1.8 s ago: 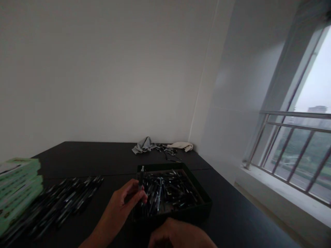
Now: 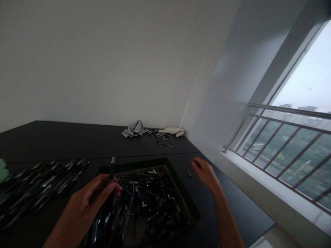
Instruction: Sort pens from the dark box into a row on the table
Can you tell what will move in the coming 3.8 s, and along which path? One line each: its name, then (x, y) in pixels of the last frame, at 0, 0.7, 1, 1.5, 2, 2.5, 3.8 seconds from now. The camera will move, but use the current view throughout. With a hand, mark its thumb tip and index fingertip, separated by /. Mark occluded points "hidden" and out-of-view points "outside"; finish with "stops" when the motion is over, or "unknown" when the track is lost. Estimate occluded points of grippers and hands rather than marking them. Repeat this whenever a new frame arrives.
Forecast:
black pen with silver tip: hidden hidden (108, 183) (96, 180) (78, 193) (87, 245) (44, 229)
small clear pen cap: (189, 173) (191, 169) (191, 170) (182, 181) (160, 226) hidden hidden
right hand: (189, 164)/(185, 168) (189, 172)/(188, 169) (190, 172)/(189, 169) (186, 180)/(180, 178) (166, 215)/(160, 215) outside (135, 232)/(116, 225)

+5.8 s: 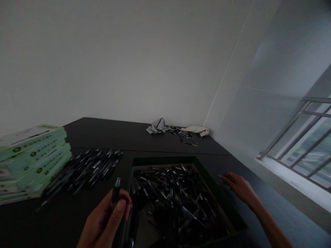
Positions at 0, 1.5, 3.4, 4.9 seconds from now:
black pen with silver tip: (113, 200) (116, 194) hidden (113, 191)
left hand: (125, 202)/(128, 205) (117, 200)/(123, 193) unknown
right hand: (221, 175)/(224, 180) (163, 228)/(165, 222) (205, 192)/(198, 190) (147, 212)/(147, 213)

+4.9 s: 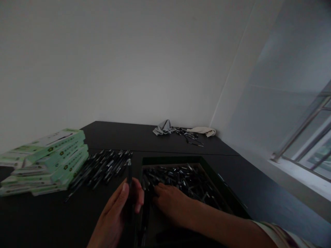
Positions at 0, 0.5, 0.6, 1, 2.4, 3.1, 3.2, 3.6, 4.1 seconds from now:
left hand: (129, 180)/(140, 188) (128, 184)/(135, 188) (128, 186)/(134, 187) (130, 187)/(135, 188) (134, 185)/(138, 188) stops
right hand: (158, 206)/(158, 207) (168, 193)/(167, 191) (173, 191)/(172, 189) (167, 213)/(164, 211) (159, 195)/(152, 182) (173, 183)/(162, 183) (168, 179)/(160, 176) (156, 184)/(153, 177) (168, 186)/(162, 184)

